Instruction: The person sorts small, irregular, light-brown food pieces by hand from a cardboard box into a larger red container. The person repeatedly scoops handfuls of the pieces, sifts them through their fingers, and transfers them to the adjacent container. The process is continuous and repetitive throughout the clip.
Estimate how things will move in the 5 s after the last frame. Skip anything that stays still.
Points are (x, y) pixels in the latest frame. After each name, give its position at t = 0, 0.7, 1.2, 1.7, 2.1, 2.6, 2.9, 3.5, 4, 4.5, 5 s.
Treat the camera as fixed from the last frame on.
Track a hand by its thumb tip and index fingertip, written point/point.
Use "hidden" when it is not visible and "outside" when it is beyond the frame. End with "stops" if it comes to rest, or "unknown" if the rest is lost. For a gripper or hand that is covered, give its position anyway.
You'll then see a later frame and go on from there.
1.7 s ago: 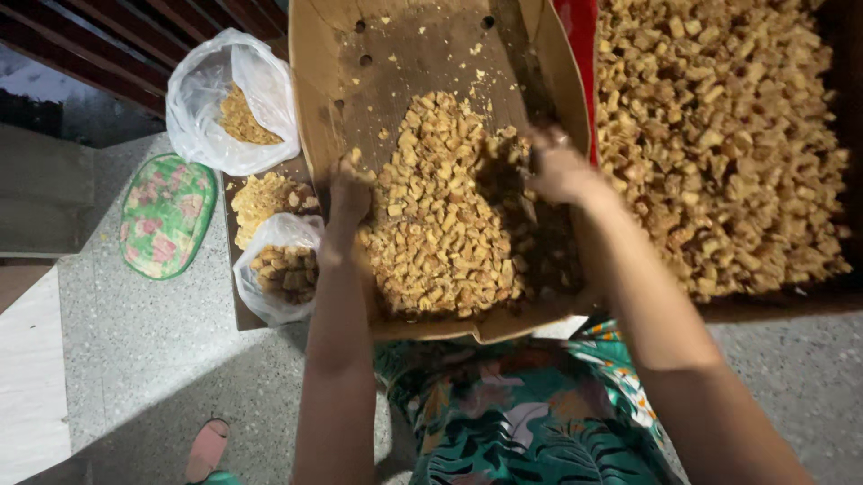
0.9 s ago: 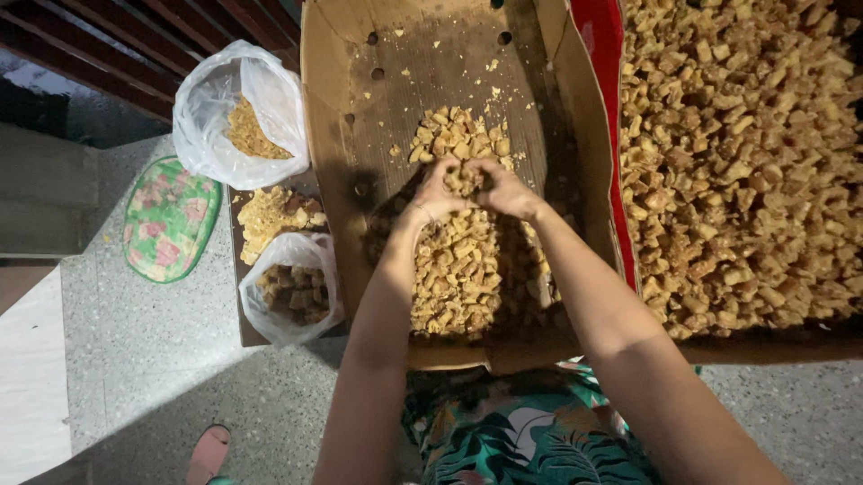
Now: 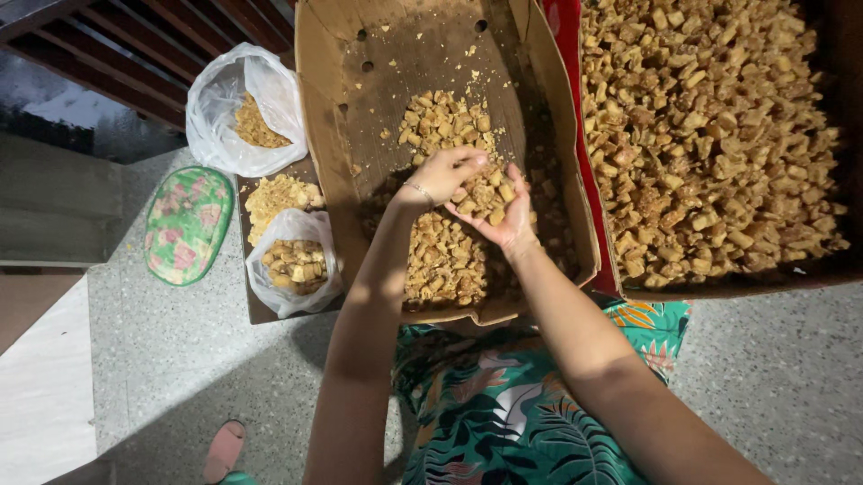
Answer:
pile of light-brown food pieces: (448, 229) (448, 229) (448, 229) (448, 229) (446, 188) (446, 211) (446, 211) (446, 211) (446, 211) (446, 211) (444, 201)
handful of light-brown food pieces: (485, 194) (486, 192) (492, 187) (769, 82) hidden hidden hidden hidden hidden hidden hidden
handful of light-brown food pieces: hidden hidden hidden hidden hidden (458, 186) (476, 179) (489, 191) (667, 104) hidden hidden
left hand: (482, 160)/(486, 156) (462, 159)/(464, 148) (426, 166)/(431, 155) (435, 209)/(411, 173) (465, 248)/(440, 174) (463, 218)/(455, 163) (484, 205)/(486, 161) (434, 194)/(434, 180) (416, 207)/(419, 199) (389, 147)/(374, 133) (450, 152)/(420, 108)
right hand: (511, 163)/(472, 159) (509, 166)/(480, 154) (517, 159)/(494, 154) (796, 39)/(774, 34) (522, 194)/(510, 162) (463, 206)/(453, 166) (497, 157)/(464, 157) (512, 161)/(481, 152) (705, 81)/(688, 99) (599, 60)/(605, 25) (442, 140)/(441, 115)

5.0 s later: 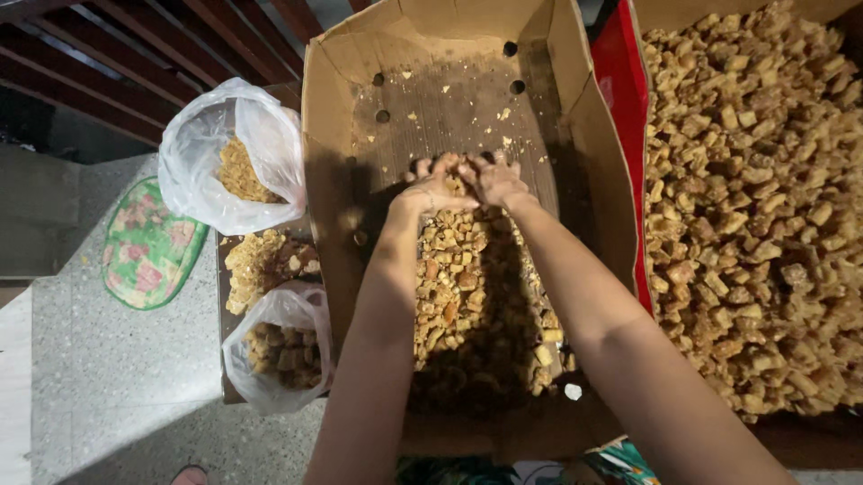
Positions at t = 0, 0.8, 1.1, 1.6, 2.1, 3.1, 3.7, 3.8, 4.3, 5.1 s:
pile of light-brown food pieces: (469, 276) (476, 309) (475, 314) (490, 353) (490, 353) (490, 353) (490, 353) (485, 336) (481, 299) (476, 291)
handful of light-brown food pieces: hidden hidden (474, 239) (513, 263) (513, 270) (702, 220) hidden hidden hidden hidden
left hand: (474, 211)/(446, 157) (468, 279)/(454, 209) (475, 274)/(467, 216) (499, 285)/(526, 238) (482, 264)/(485, 232) (412, 248)/(413, 231) (432, 366)/(432, 361) (440, 369)/(452, 360) (442, 295)/(455, 285) (464, 357)/(470, 356)
right hand: (465, 194)/(465, 164) (502, 274)/(485, 209) (488, 267)/(477, 217) (544, 232)/(494, 230) (543, 243)/(500, 232) (747, 188)/(724, 203) (562, 336)/(548, 334) (522, 369)/(508, 366) (514, 305)/(500, 300) (552, 337)/(560, 332)

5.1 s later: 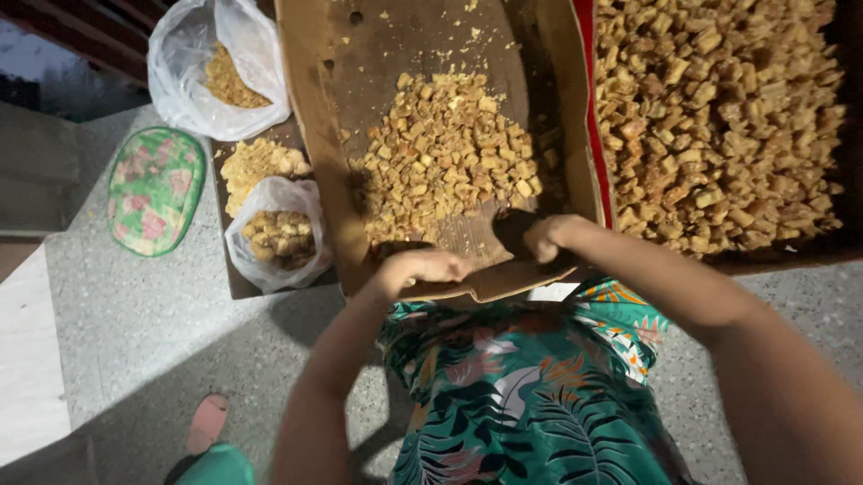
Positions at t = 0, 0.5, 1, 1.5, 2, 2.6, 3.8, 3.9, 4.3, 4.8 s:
handful of light-brown food pieces: hidden hidden hidden hidden hidden hidden hidden hidden (446, 145) (471, 133)
left hand: (451, 275)/(457, 274) (548, 244)/(543, 244) (446, 191)/(458, 175) (411, 240)/(404, 237) (413, 266)/(401, 266) (436, 250)/(435, 252) (469, 198)/(437, 127) (465, 194)/(442, 131) (449, 179)/(426, 124) (476, 160)/(476, 110)
right hand: (534, 247)/(542, 243) (543, 150)/(536, 143) (542, 218)/(543, 214) (521, 203)/(519, 199) (479, 250)/(468, 248) (478, 246)/(472, 238) (478, 183)/(457, 121) (477, 178)/(450, 122) (464, 159)/(457, 118) (495, 120)/(463, 112)

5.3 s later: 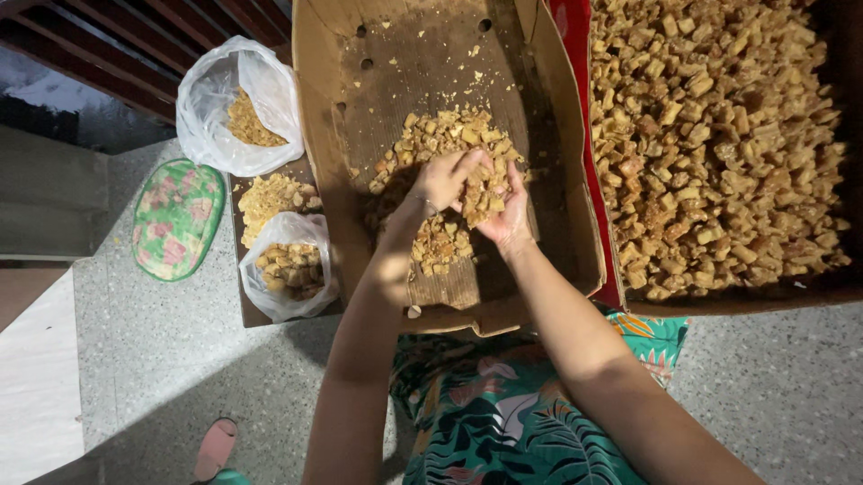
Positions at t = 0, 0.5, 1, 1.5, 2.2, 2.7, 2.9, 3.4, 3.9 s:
pile of light-brown food pieces: (442, 182) (442, 182) (442, 182) (442, 182) (442, 182) (442, 182) (443, 182) (445, 181) (441, 202)
handful of light-brown food pieces: (485, 190) (488, 192) (498, 182) (498, 188) (534, 152) hidden hidden hidden hidden
left hand: (472, 158)/(479, 162) (457, 159)/(458, 145) (479, 213)/(473, 191) (468, 186)/(482, 147) (426, 170)/(429, 156) (426, 205)/(410, 175) (475, 208)/(449, 148) (459, 191)/(445, 148) (432, 164)/(434, 164)
right hand: (512, 161)/(475, 150) (518, 163)/(483, 152) (529, 163)/(498, 146) (529, 164)/(497, 151) (570, 119)/(553, 123) outside (543, 117)/(552, 120) (498, 178)/(484, 125) (489, 145)/(469, 129)

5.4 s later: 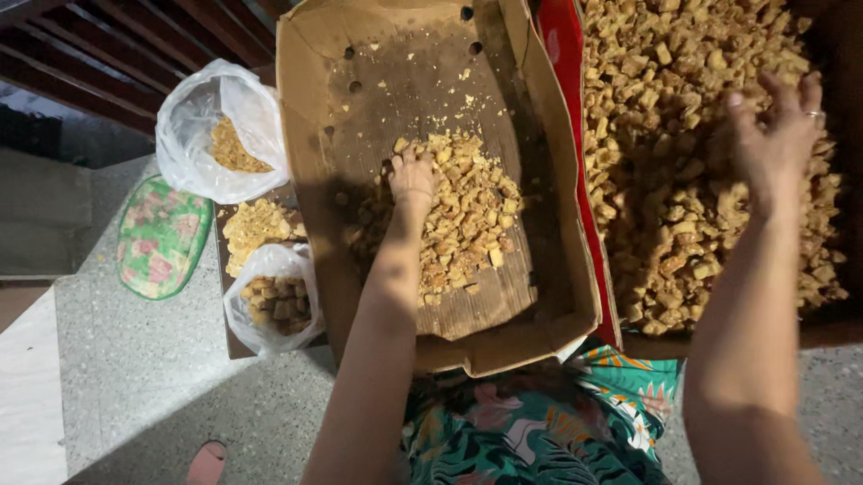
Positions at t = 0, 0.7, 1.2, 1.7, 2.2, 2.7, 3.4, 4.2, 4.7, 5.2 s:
pile of light-brown food pieces: (448, 213) (421, 208) (431, 203) (435, 203) (435, 216) (435, 216) (440, 192) stops
few light-brown food pieces: (405, 162) (269, 282) hidden hidden hidden hidden hidden hidden hidden hidden
left hand: (440, 179)/(428, 158) (278, 287)/(261, 275) (397, 235)/(366, 212) (413, 238)/(389, 204) (408, 187)/(413, 178) (459, 193)/(458, 181) (493, 277)/(494, 221) (425, 208)/(430, 208) (486, 211)/(486, 202) (463, 217)/(460, 210)
right hand: (734, 104)/(769, 82) (494, 178)/(489, 157) (434, 227)/(425, 196) (441, 234)/(434, 207) (502, 175)/(468, 170) (502, 187)/(475, 183) (744, 90)/(779, 52) (484, 230)/(483, 215) (484, 197)/(457, 204) (482, 203)/(461, 195)

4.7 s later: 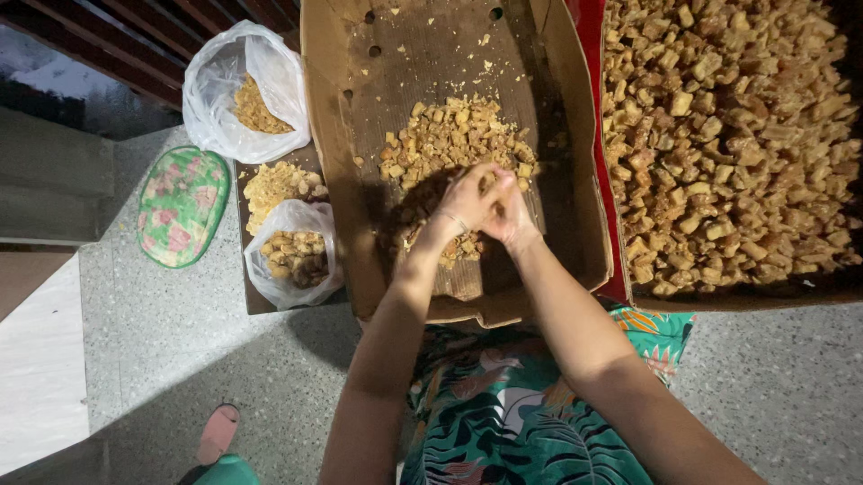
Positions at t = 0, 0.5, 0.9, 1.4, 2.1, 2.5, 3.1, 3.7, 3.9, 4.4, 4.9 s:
pile of light-brown food pieces: (453, 162) (453, 162) (453, 162) (446, 169) (449, 170) (449, 170) (449, 170) (447, 182) (449, 183) (448, 191) (448, 191)
handful of light-brown food pieces: (491, 189) (488, 197) (488, 200) (522, 180) (497, 188) (519, 160) hidden hidden hidden hidden hidden
handful of light-brown food pieces: hidden hidden hidden hidden hidden hidden hidden hidden hidden (449, 143) (477, 146)
left hand: (498, 179)/(499, 170) (475, 186)/(473, 179) (475, 186)/(468, 182) (474, 258)/(473, 223) (462, 153)/(465, 149) (395, 198)/(396, 188) (449, 241)/(424, 185) (430, 187)/(404, 132) (440, 189)/(418, 124) (453, 165)/(451, 130) (485, 137)/(478, 120)
right hand: (497, 165)/(469, 172) (495, 171)/(474, 162) (495, 170)/(474, 162) (542, 157)/(532, 150) (515, 162)/(484, 160) (545, 135)/(525, 153) unknown

